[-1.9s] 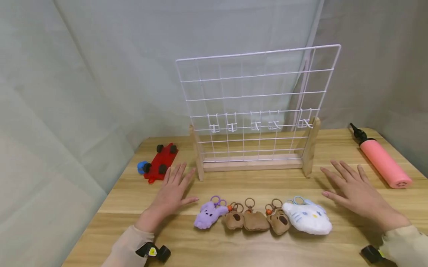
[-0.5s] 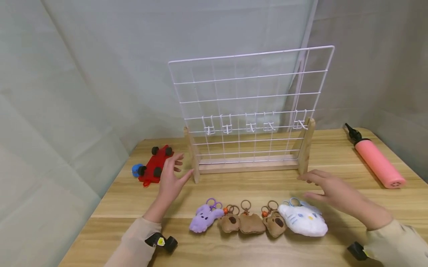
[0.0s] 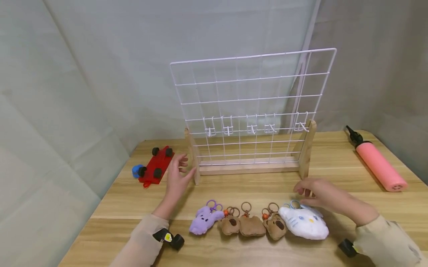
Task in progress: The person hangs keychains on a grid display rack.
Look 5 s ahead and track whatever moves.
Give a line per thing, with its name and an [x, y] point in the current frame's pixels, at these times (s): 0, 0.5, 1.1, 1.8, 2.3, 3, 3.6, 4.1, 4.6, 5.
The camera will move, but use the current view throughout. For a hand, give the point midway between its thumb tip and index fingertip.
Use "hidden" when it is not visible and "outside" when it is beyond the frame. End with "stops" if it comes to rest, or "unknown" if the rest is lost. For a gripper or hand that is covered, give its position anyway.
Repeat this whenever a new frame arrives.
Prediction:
white cat plush keychain: [305, 222] [305, 222] [307, 225] [306, 225] [307, 226] [310, 231] [315, 196] [310, 181] [302, 168] [299, 158]
right hand: [291, 199] [289, 203] [288, 205] [292, 204] [296, 201] [310, 198] [319, 181] [314, 161] [310, 145] [306, 135]

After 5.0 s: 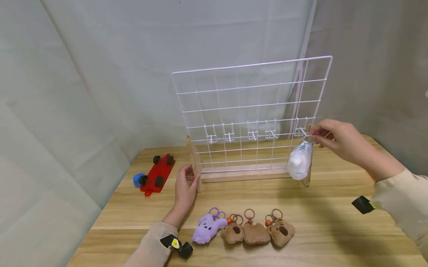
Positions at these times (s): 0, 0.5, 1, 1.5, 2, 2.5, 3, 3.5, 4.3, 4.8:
white cat plush keychain: [300, 162] [297, 161] [294, 161] [290, 159] stops
right hand: [307, 139] [306, 136] [303, 136] [305, 136] [311, 135] [309, 148] [300, 168] [289, 187] [275, 204] [271, 213]

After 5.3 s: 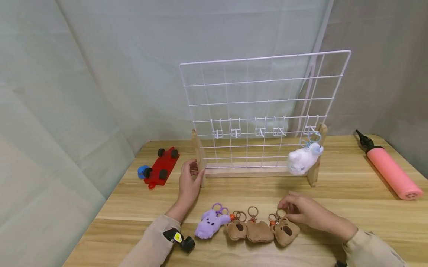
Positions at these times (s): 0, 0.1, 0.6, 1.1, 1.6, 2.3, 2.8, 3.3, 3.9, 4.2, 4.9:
brown capybara plush keychain: [286, 232] [286, 232] [286, 232] [286, 233] [288, 235] [287, 213] [282, 195] [280, 173] [277, 159] stops
right hand: [276, 214] [276, 214] [277, 214] [281, 211] [284, 207] [284, 194] [282, 172] [281, 151] [281, 136] stops

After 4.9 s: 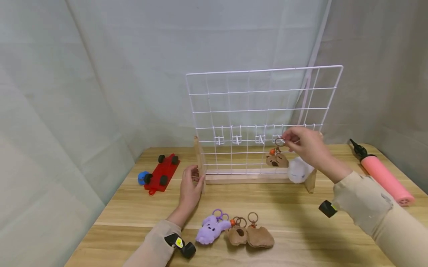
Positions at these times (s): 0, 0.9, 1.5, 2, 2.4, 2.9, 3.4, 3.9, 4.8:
right hand: [278, 141] [284, 139] [291, 148] [289, 162] [278, 175] [265, 187] [257, 197] [250, 203] [245, 216]

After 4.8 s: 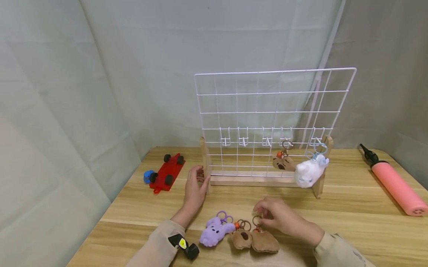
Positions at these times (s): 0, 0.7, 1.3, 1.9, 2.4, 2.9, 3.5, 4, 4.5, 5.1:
brown capybara plush keychain: [264, 242] [264, 242] [265, 241] [264, 242] [265, 242] [265, 241] [266, 242] [266, 217] [266, 202] [268, 187]
right hand: [250, 219] [250, 223] [251, 222] [252, 222] [253, 221] [257, 218] [260, 214] [263, 203] [265, 189] [268, 171]

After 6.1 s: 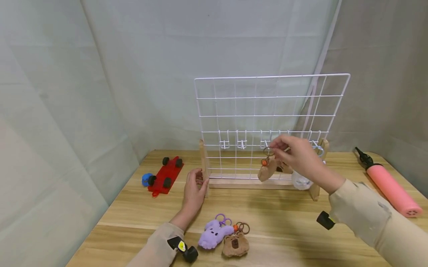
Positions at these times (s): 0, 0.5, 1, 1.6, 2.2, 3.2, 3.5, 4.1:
right hand: [265, 150] [265, 148] [265, 149] [266, 147] [266, 152] [262, 185] [256, 197] [249, 209]

